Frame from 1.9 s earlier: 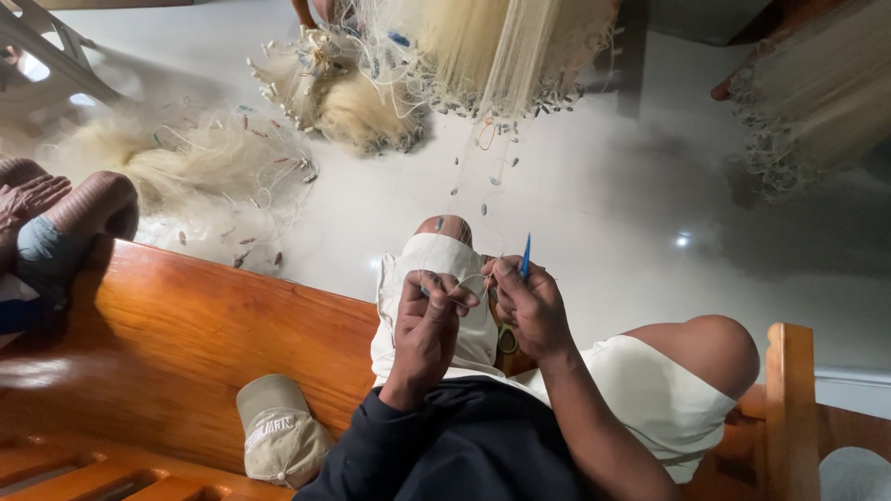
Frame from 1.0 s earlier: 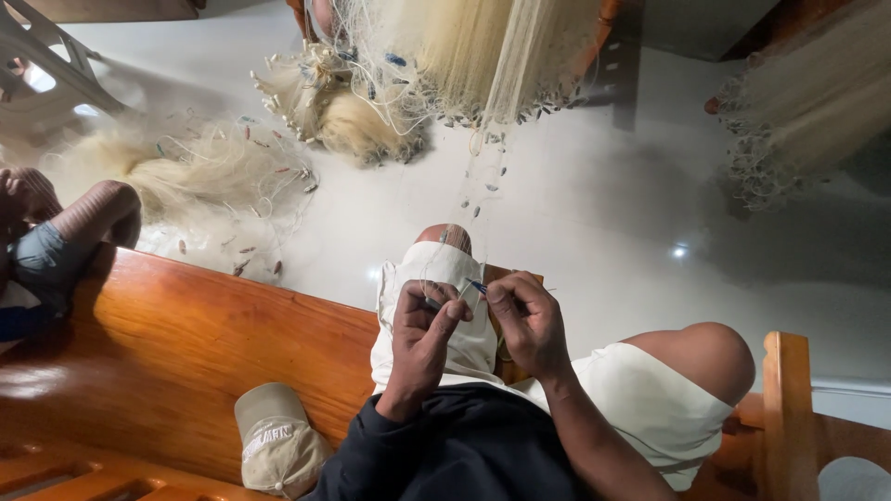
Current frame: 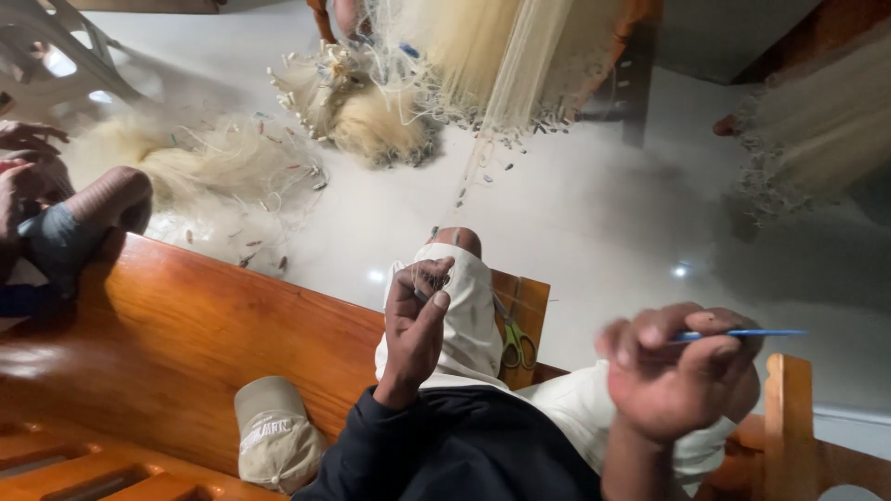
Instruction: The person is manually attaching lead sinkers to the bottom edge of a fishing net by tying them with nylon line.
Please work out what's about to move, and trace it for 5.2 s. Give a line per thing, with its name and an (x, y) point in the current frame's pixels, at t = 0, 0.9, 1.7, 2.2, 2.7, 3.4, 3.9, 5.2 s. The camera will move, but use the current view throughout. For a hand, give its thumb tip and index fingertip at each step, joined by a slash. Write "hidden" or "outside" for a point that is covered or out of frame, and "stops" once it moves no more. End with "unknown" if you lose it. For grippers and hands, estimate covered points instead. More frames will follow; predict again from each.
blue netting needle: (724, 334) (577, 394) (478, 295) (637, 390) (536, 382) (510, 423) (612, 379) (483, 287)
left hand: (443, 296)/(429, 297) (458, 302)/(428, 287) (452, 302)/(437, 291) (459, 298)/(436, 301) (452, 303)/(431, 302) (461, 323)/(444, 314) (453, 318)/(434, 312) (452, 287)/(443, 284)
right hand: (717, 344)/(696, 325) (551, 410)/(534, 387) (488, 293)/(485, 287) (608, 382)/(603, 373) (520, 387)/(512, 373) (503, 425)/(488, 415) (581, 376)/(570, 377) (496, 275)/(493, 281)

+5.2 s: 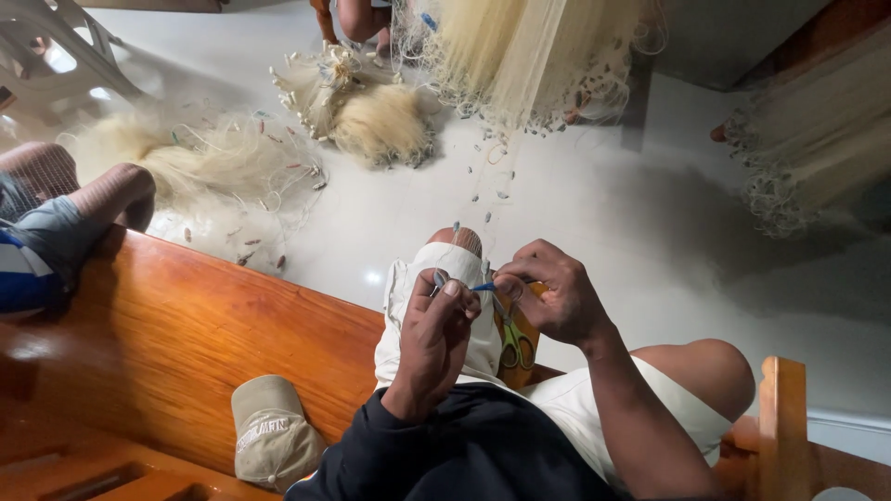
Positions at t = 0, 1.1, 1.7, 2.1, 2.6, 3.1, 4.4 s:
blue netting needle: (486, 288) (459, 296) (560, 263) (535, 306) (623, 351) (548, 446) (488, 306)
right hand: (499, 276)/(496, 283) (467, 299)/(460, 283) (538, 284)/(541, 243) (533, 313)/(526, 304) (586, 353)/(578, 351) (503, 446)/(497, 441) (505, 308)/(493, 315)

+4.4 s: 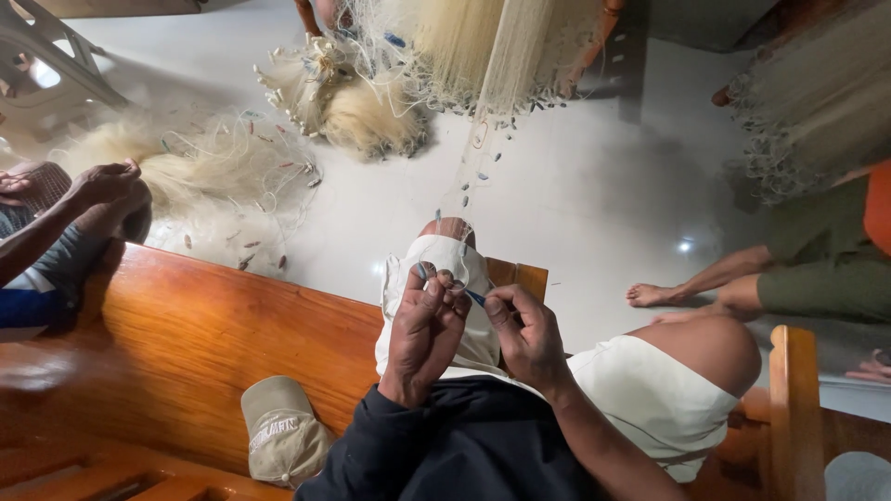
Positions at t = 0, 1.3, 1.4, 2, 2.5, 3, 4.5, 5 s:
blue netting needle: (476, 298) (559, 280) (545, 278) (478, 274) (475, 272) (474, 273) (481, 382) (480, 281)
nylon fishing net with lead sinkers: (494, 109) (470, 107) (473, 108) (479, 102) (470, 101) (481, 100) stops
left hand: (435, 280)/(428, 274) (420, 263)/(403, 258) (425, 263)/(404, 256) (447, 275)/(422, 268) (449, 277)/(424, 268) (451, 278)/(426, 271) (458, 289)/(422, 268) (456, 295)/(419, 269)
right hand: (492, 299)/(482, 307) (570, 290)/(557, 281) (561, 286)/(549, 284) (493, 278)/(484, 267) (489, 275)/(480, 271) (490, 274)/(485, 271) (473, 403)/(459, 371) (496, 287)/(485, 266)

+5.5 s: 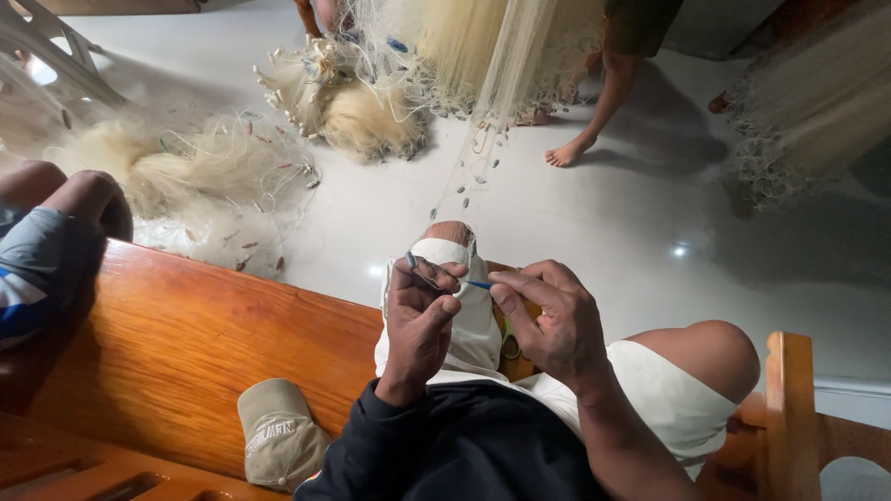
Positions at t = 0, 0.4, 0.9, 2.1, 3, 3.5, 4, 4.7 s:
blue netting needle: (480, 285) (476, 286) (471, 316) (466, 315) (502, 335) (548, 416) (468, 397) (484, 291)
left hand: (460, 298)/(428, 277) (453, 294)/(427, 277) (441, 270)/(430, 265) (440, 263)/(436, 265) (445, 286)/(430, 284) (446, 285)/(434, 284) (459, 296)/(436, 288) (447, 284)/(438, 292)
right hand: (498, 289)/(488, 276) (495, 288)/(485, 279) (484, 320)/(474, 305) (481, 319)/(474, 311) (468, 345)/(482, 295) (507, 396)/(495, 385) (464, 435)/(437, 361) (501, 289)/(495, 285)

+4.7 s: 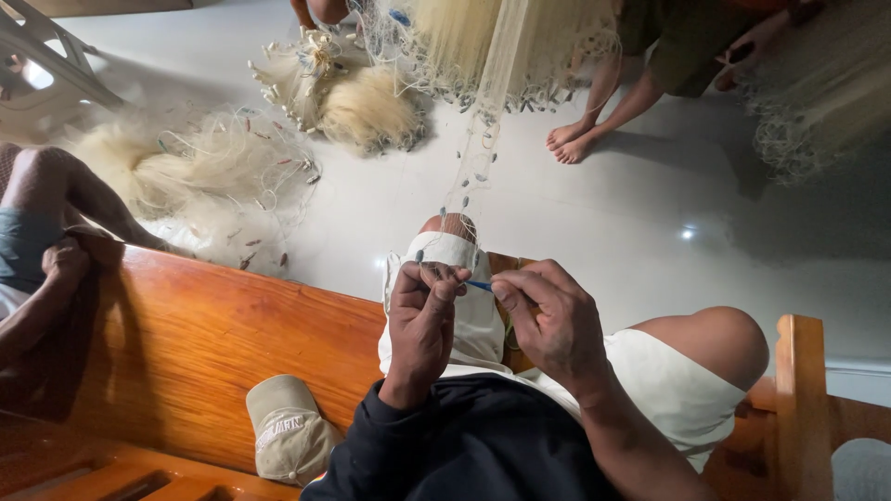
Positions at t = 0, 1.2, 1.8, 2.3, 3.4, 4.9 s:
blue netting needle: (480, 285) (551, 311) (504, 384) (482, 406) (494, 422) (541, 362)
nylon fishing net with lead sinkers: (487, 103) (481, 102) (477, 103) (486, 110) (501, 116) (519, 75)
left hand: (443, 279)/(435, 287) (453, 285)/(433, 283) (456, 293)/(437, 290) (459, 309)/(440, 306) (467, 318)/(451, 317) (468, 252)/(471, 236)
right hand: (498, 283)/(492, 279) (529, 333)/(536, 293) (493, 386)/(480, 374) (486, 404)/(468, 394) (504, 416)/(480, 415) (527, 374)/(519, 348)

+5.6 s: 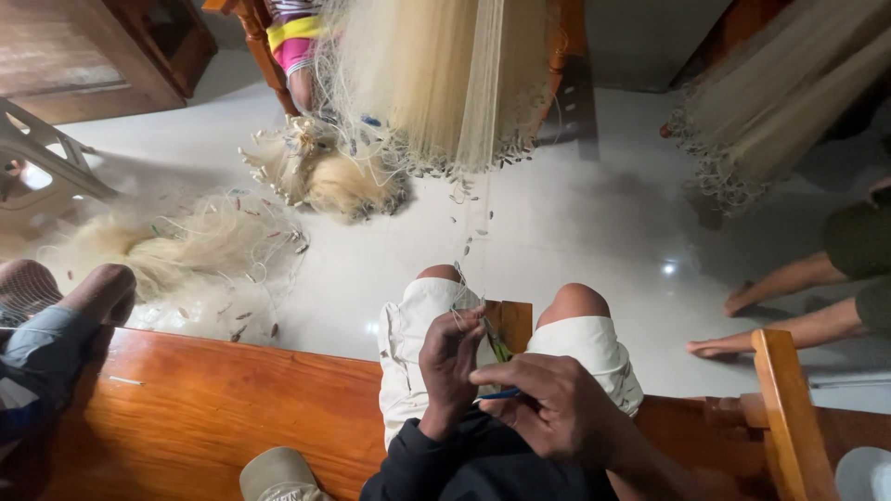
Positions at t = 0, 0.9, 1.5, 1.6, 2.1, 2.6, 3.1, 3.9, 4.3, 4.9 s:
blue netting needle: (498, 395) (478, 324) (485, 313) (490, 308) (487, 308) (505, 328) (564, 289) (508, 295) (535, 290) (559, 302)
left hand: (477, 328)/(475, 328) (455, 326)/(457, 330) (471, 318)/(473, 323) (479, 313)/(482, 319) (481, 312)/(485, 308) (489, 286)/(474, 293) (452, 281)/(440, 291) (450, 292)/(435, 297) (464, 284)/(487, 282) (486, 299)/(472, 284)
right hand: (483, 407)/(471, 379) (497, 317)/(494, 313) (497, 312)/(496, 294) (496, 319)/(490, 291) (481, 324)/(473, 314) (499, 324)/(494, 314) (574, 286)/(566, 269) (486, 296)/(486, 297) (507, 290)/(503, 296) (535, 300)/(529, 305)

